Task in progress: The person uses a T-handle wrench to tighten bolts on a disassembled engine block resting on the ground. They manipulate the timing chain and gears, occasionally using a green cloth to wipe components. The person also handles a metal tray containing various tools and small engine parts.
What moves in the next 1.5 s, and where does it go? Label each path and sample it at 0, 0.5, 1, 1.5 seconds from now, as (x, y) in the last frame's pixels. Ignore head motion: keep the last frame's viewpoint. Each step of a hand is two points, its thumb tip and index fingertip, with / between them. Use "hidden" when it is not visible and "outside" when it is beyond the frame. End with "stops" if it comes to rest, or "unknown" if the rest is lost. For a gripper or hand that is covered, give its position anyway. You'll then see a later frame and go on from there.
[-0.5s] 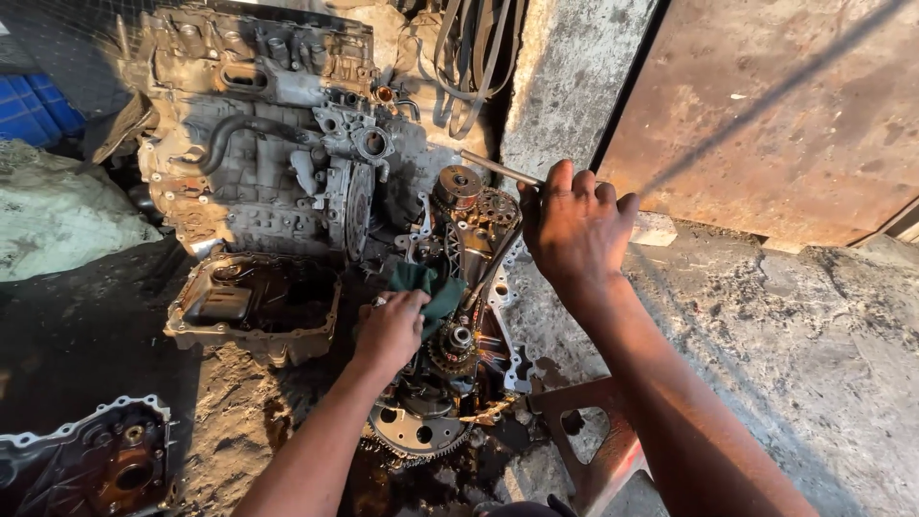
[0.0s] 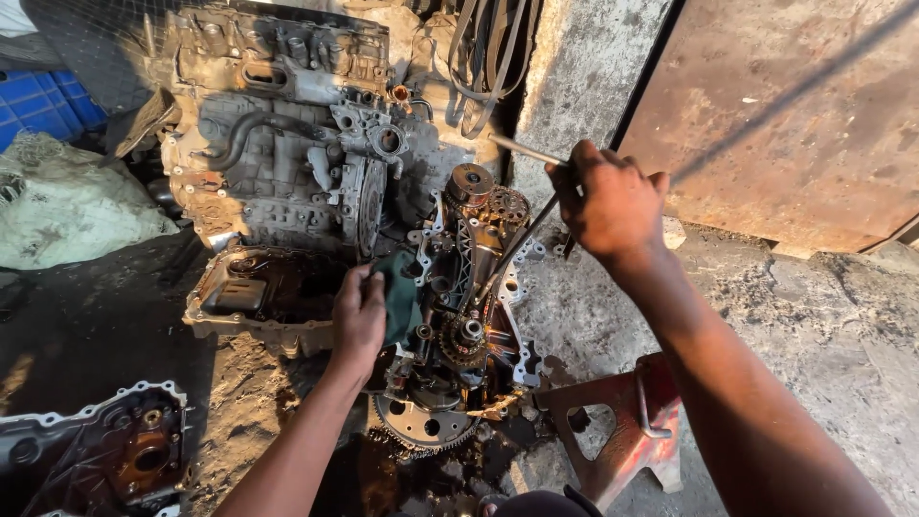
metal T-handle wrench: (534, 225) (483, 270) (434, 386) (389, 448)
green cloth: (399, 299) (371, 374) (351, 450) hidden
left hand: (378, 279)/(386, 274) (351, 328)/(362, 338) (377, 447)/(366, 439) unknown
right hand: (561, 193)/(573, 178) (537, 239)/(527, 244) (448, 344)/(456, 363) (394, 415)/(411, 429)

